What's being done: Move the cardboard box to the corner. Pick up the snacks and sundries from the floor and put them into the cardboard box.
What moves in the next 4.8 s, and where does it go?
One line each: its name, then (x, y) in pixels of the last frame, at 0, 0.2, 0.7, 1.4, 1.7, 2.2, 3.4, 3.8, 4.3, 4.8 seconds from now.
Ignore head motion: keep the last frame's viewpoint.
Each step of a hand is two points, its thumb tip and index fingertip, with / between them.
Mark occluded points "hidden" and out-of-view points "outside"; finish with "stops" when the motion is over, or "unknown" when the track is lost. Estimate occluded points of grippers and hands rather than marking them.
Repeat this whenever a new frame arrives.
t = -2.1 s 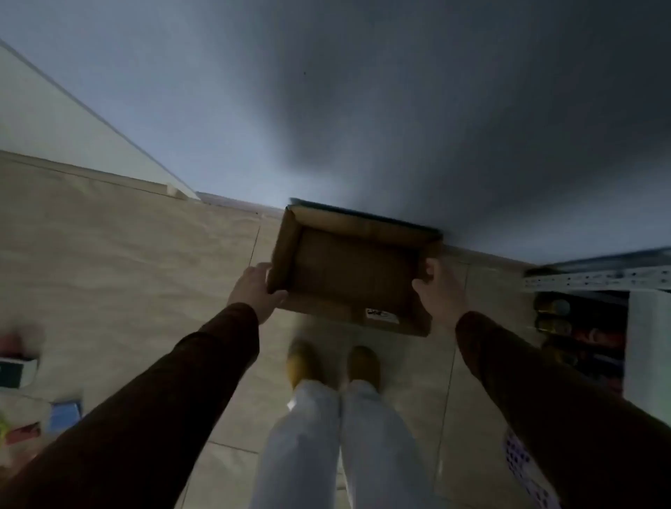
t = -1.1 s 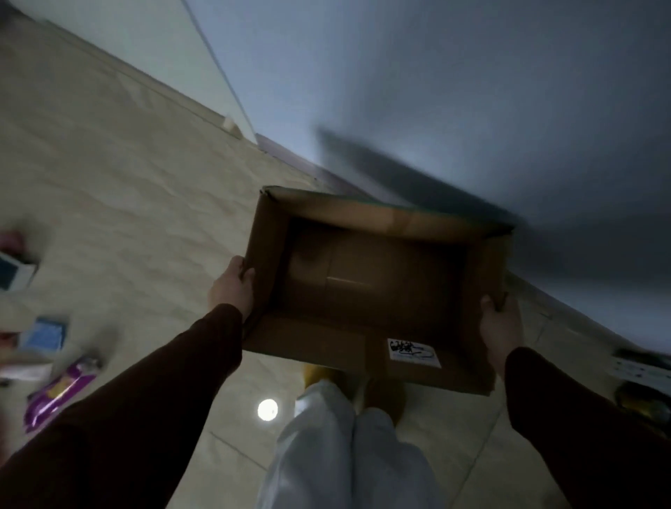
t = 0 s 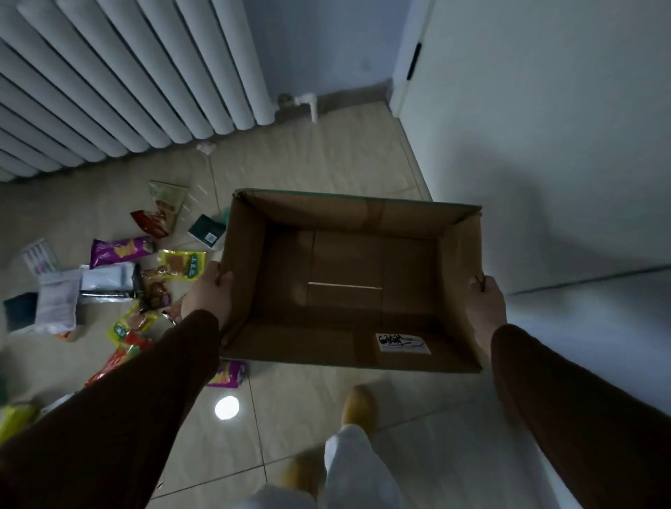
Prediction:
open cardboard box: (352, 280) (341, 242) (328, 194) (318, 185) (318, 180) (322, 157) stops
beige and red snack bag: hidden hidden hidden hidden hidden (125, 428) (125, 428) (125, 428) (125, 431) (167, 414)
left hand: (228, 273)/(222, 268) (217, 232)/(211, 227) (221, 164)/(219, 166) (241, 153)/(236, 153) (249, 153)/(230, 143) (216, 212)/(203, 197) outside outside (93, 505)/(109, 476) (112, 483)/(118, 455)
right hand: (473, 279)/(470, 280) (448, 210)/(445, 213) (401, 121)/(404, 126) (369, 111)/(371, 111) (347, 111)/(352, 103) (269, 171)/(261, 159) (78, 504)/(75, 475) (64, 480)/(65, 459) (114, 450)/(101, 435) (145, 431)/(150, 399)

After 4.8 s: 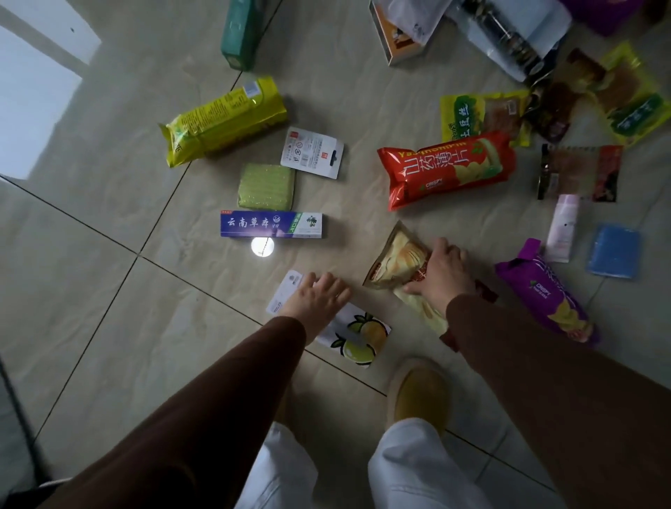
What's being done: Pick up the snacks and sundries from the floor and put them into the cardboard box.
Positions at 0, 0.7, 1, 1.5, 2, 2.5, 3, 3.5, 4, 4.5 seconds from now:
beige and red snack bag: (425, 285) (441, 194) (425, 202) (399, 245) (417, 271) (655, 409) outside outside outside outside
red yam chips bag: (447, 168) (445, 166) (455, 169) (433, 210) (463, 251) outside outside outside outside outside
utensil on fruit-print card: (330, 319) (291, 256) (295, 239) (305, 247) (316, 257) (488, 279) outside outside outside outside
left hand: (316, 310)/(345, 282) (274, 255)/(278, 242) (287, 249)/(289, 203) (301, 268)/(298, 220) (344, 272)/(312, 237) outside/(636, 236) outside outside outside outside
right hand: (404, 288)/(437, 253) (450, 202)/(447, 178) (430, 203)/(450, 132) (402, 231)/(440, 204) (434, 262)/(481, 239) outside outside unknown

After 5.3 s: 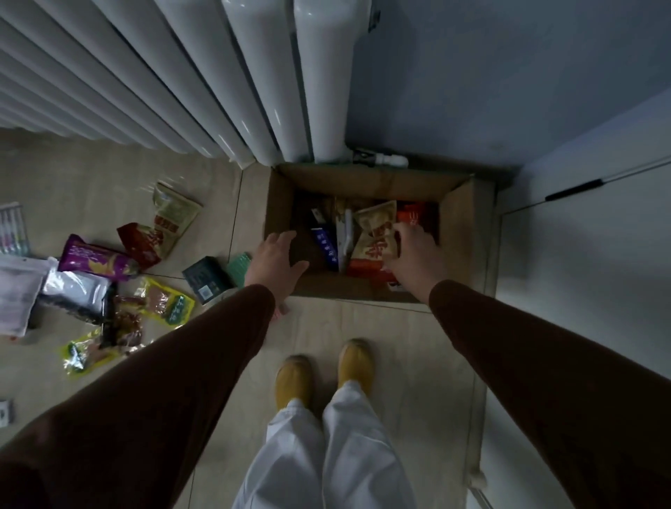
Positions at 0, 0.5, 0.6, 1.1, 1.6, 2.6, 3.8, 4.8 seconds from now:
left hand: (306, 261)/(293, 231) (219, 352)/(215, 319) (185, 392)/(182, 357) outside outside outside outside outside
right hand: (382, 253)/(392, 230) (277, 341)/(276, 312) (249, 375)/(249, 344) outside/(122, 488) outside outside outside outside

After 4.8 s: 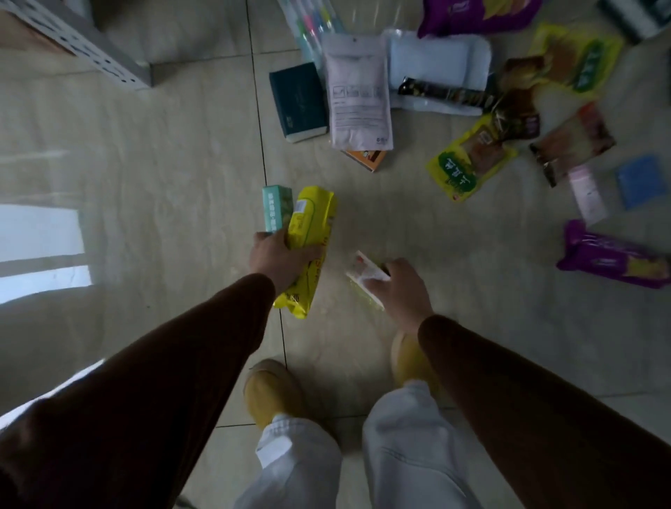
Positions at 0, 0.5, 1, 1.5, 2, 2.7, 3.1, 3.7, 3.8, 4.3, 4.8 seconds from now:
long yellow snack bag: (306, 252) (466, 309) outside outside outside outside outside outside stops
long teal box: (276, 215) (456, 225) outside outside outside outside outside outside outside outside hidden
small white carded pack: (369, 274) (626, 329) outside outside outside outside outside outside outside outside hidden
yellow-green sponge: (372, 294) (609, 335) outside outside outside outside outside outside stops
left hand: (321, 248)/(295, 240) (590, 349)/(483, 248) outside outside outside outside outside outside outside outside outside
right hand: (365, 279)/(379, 276) outside outside outside outside outside outside outside outside outside outside

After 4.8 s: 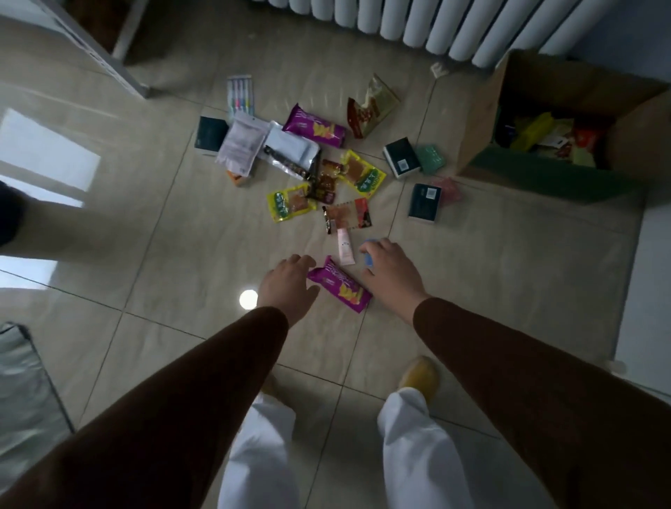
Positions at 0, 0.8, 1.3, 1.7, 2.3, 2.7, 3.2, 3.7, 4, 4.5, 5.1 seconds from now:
dark green tissue pack: (211, 134) (211, 134) (211, 134) (211, 134) (211, 134) (209, 140) (202, 118) (223, 115) (219, 115) (218, 122) (207, 111)
pale pink flat pouch: (242, 144) (242, 144) (242, 144) (242, 144) (242, 144) (240, 145) (225, 157) (219, 166) (221, 168) (223, 166) (239, 157)
pack of colored pens: (240, 97) (240, 97) (240, 97) (240, 97) (240, 97) (240, 97) (240, 97) (241, 105) (237, 110) (233, 118) (223, 104)
small orange box: (236, 178) (236, 178) (236, 178) (236, 178) (236, 178) (236, 178) (236, 172) (236, 165) (238, 166) (238, 168) (256, 167)
left hand: (318, 284)/(314, 264) (144, 180)/(145, 158) (114, 126)/(120, 108) (114, 102)/(126, 89) (185, 124)/(205, 118) (202, 134)/(225, 132) (194, 118)/(209, 111) (213, 118)/(243, 114) (212, 122)/(242, 102) (214, 128)/(237, 105) (206, 118)/(215, 93)
right hand: (365, 264)/(362, 249) (190, 170)/(194, 155) (151, 119)/(161, 110) (158, 102)/(172, 95) (223, 131)/(241, 134) (230, 146)/(256, 142) (225, 163)/(231, 165) (220, 172)/(244, 162) (220, 173)/(241, 167) (227, 174)/(238, 171) (234, 160)/(243, 167)

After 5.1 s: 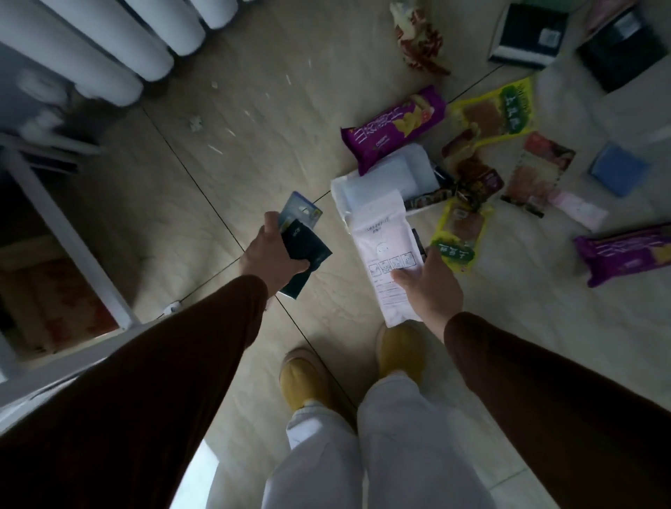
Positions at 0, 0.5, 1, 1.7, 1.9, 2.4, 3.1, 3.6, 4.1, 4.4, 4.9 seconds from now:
dark green tissue pack: (300, 257) (459, 294) outside outside outside outside outside outside outside stops
pale pink flat pouch: (388, 258) (608, 295) outside outside outside outside outside outside outside stops
pack of colored pens: (290, 226) (477, 227) outside outside outside outside outside outside outside stops
small orange box: (418, 246) outside outside outside outside outside outside outside outside stops
left hand: (308, 263)/(283, 227) (535, 347)/(511, 241) outside outside outside outside outside outside outside outside outside
right hand: (395, 270)/(418, 264) outside outside outside outside outside outside outside outside outside outside

